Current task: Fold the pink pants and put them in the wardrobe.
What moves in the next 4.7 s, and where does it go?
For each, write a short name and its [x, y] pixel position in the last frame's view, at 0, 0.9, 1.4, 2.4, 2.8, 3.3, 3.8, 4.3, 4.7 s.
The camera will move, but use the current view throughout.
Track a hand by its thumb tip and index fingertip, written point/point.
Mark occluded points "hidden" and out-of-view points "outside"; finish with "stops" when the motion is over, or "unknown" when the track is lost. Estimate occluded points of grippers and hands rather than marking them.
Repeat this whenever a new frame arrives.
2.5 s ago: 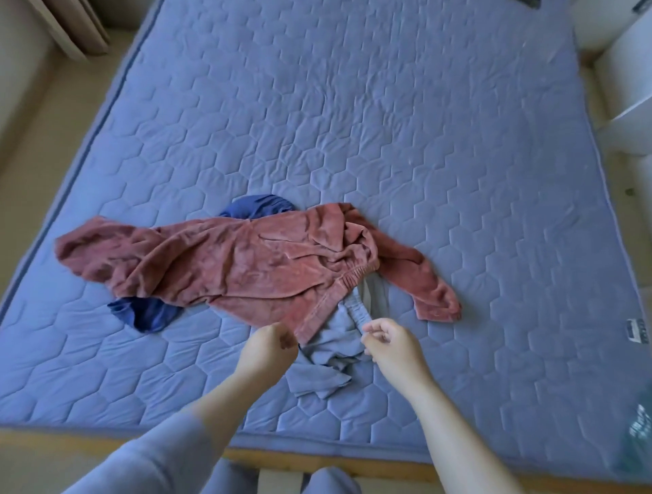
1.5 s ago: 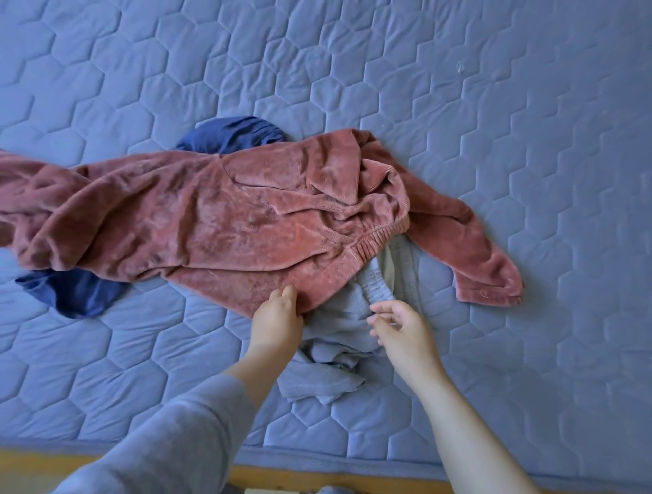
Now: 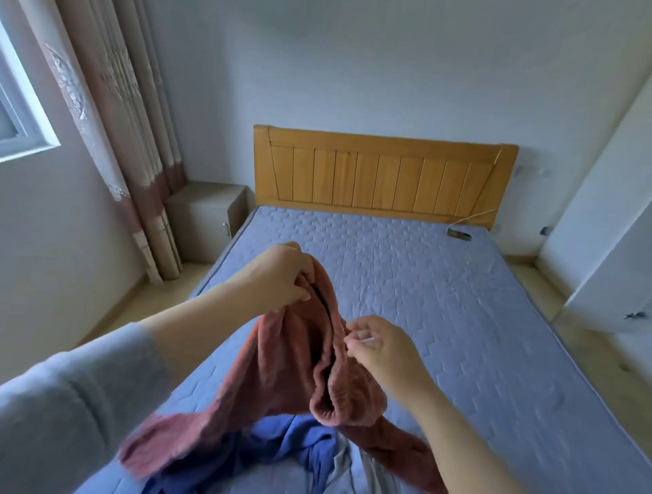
pink fleece pants: [301, 367] [341, 310] [362, 253] [360, 207] [361, 208] [368, 220] [377, 217] [366, 227] [350, 233]
left hand: [307, 293]/[311, 279] [283, 203]/[287, 172] [253, 105]/[228, 103] outside outside [270, 29]/[269, 40] outside [344, 41]/[363, 33] [333, 56]/[364, 28]
right hand: [352, 340]/[345, 331] [442, 238]/[454, 242] [481, 135]/[520, 130] [515, 42]/[551, 60] [514, 47]/[550, 76] [522, 26]/[506, 24] [465, 46]/outside outside/[385, 15] [350, 17]/[360, 31]

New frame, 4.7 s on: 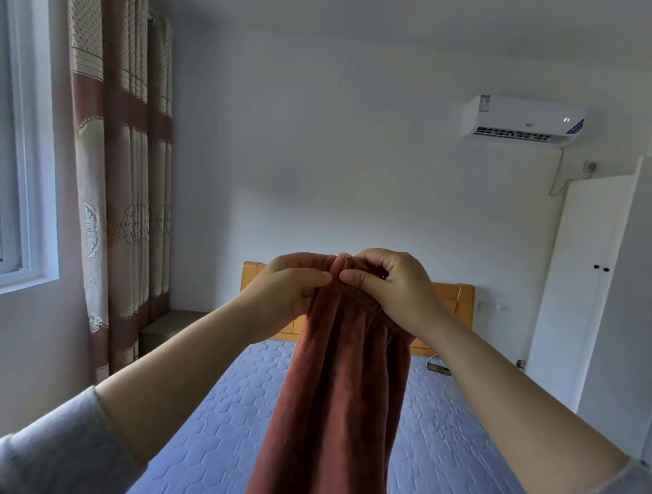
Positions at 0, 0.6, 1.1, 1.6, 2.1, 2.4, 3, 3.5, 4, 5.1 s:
pink fleece pants: [336, 392] [316, 393] [317, 388] [310, 395] [299, 407] [301, 409] [294, 412] [287, 422] [310, 425] [406, 448]
left hand: [327, 284]/[346, 269] [291, 292]/[307, 265] [291, 278]/[307, 254] [303, 275]/[284, 217] [305, 317]/[300, 302] [303, 296]/[297, 290] [294, 275]/[283, 261] [301, 265]/[286, 252] [293, 260]/[278, 250] [339, 315]/[329, 307]
right hand: [338, 270]/[344, 274] [367, 327]/[369, 321] [363, 305]/[352, 311] [336, 282]/[328, 277] [317, 301]/[308, 291] [333, 343]/[326, 341] [317, 359]/[324, 367] [340, 427]/[339, 446] [359, 414]/[346, 424] [488, 424]/[489, 405]

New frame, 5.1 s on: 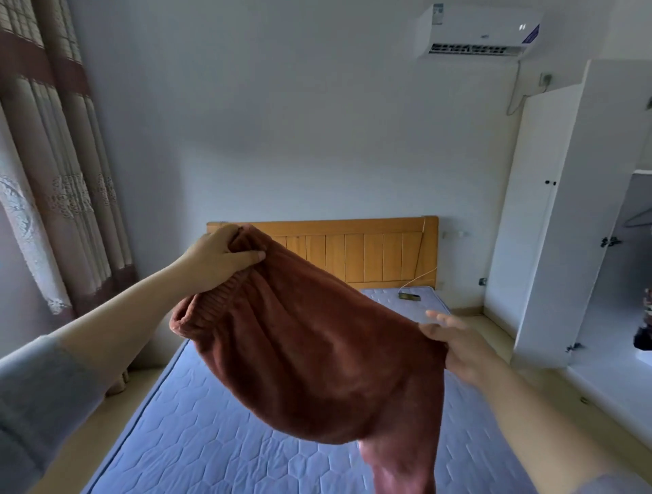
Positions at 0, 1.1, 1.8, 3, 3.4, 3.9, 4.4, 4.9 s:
pink fleece pants: [341, 362] outside outside outside outside outside outside outside
left hand: [263, 252]/[253, 245] [219, 460]/[206, 474] outside outside outside outside outside outside
right hand: [418, 329]/[423, 314] [358, 467]/[356, 469] outside outside outside outside outside outside

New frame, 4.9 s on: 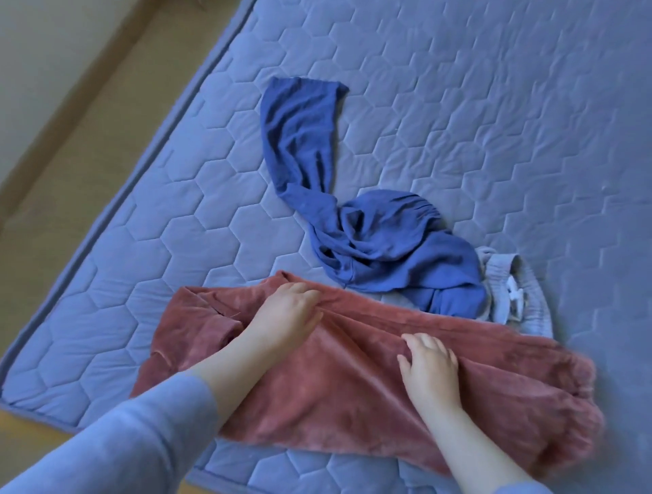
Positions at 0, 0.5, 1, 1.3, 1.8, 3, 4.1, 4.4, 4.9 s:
pink fleece pants: [362, 382] [368, 381] [373, 379] [374, 363] [371, 361] [313, 352] [264, 345] stops
left hand: [321, 308]/[321, 297] [294, 330]/[297, 314] [292, 299]/[289, 301] [299, 271]/[295, 276] [294, 281]/[285, 268] [250, 298]/[234, 288] [99, 307]/[102, 288] [103, 293]/[91, 296] [76, 285]/[80, 280]
right hand: [398, 355]/[402, 334] [407, 367]/[408, 354] [421, 354]/[445, 355] [429, 322]/[442, 326] [429, 305]/[439, 318] [268, 275]/[290, 290] [281, 261]/[280, 261] [282, 263]/[279, 263] [279, 265]/[288, 254]

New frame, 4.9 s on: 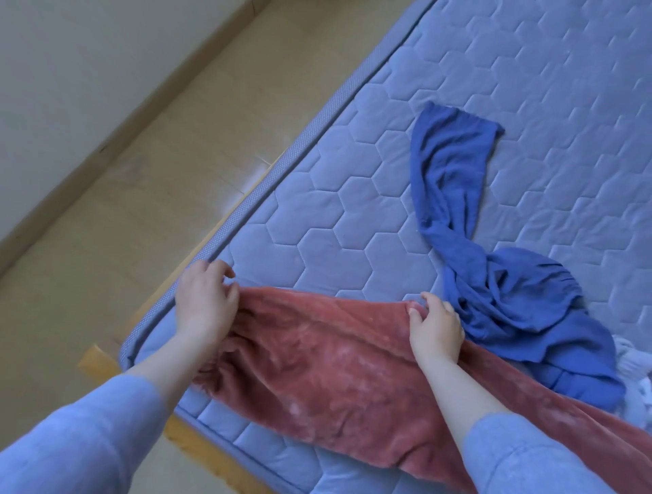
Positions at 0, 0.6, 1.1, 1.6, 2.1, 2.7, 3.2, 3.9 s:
pink fleece pants: [402, 397] [465, 422] [528, 460] [551, 465] [562, 470] [579, 462] [572, 453] [548, 441]
left hand: [227, 282]/[228, 276] [488, 365]/[485, 371] [586, 434]/[594, 408] [584, 435]/[579, 425] [580, 430]/[581, 431] [582, 388]/[579, 394] [608, 399]/[598, 396] [618, 390]/[595, 383]
right hand: [416, 306]/[422, 295] [596, 439]/[600, 426] outside outside outside outside outside outside

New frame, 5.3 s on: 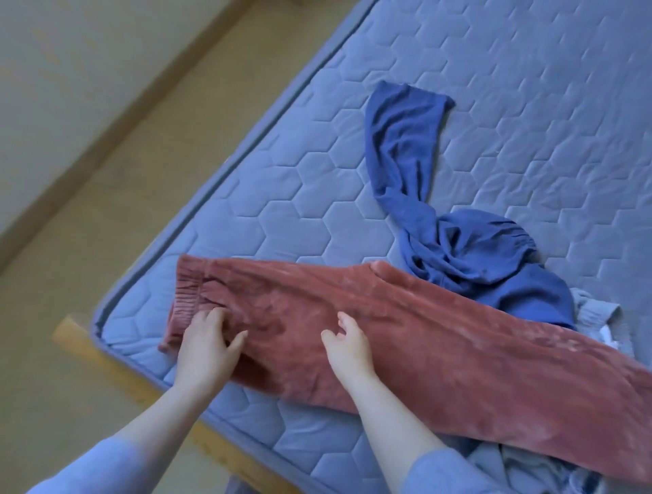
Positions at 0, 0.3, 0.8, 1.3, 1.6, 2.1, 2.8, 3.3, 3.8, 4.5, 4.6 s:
pink fleece pants: [407, 356] [394, 345] [386, 345] [520, 370] [526, 378] [501, 369] [529, 383] [572, 398] [593, 425] outside outside
left hand: [244, 335]/[228, 322] [233, 317]/[182, 292] [234, 307]/[224, 297] [425, 343]/[380, 319] [476, 388]/[473, 381] [426, 367]/[436, 352] [521, 376]/[531, 371] outside outside/[646, 391] outside outside
right hand: [325, 331]/[336, 312] [313, 331]/[332, 312] [315, 330]/[331, 314] [447, 365]/[444, 349] [532, 399]/[527, 386] [454, 373]/[466, 356] [620, 447]/[613, 437] outside outside outside outside

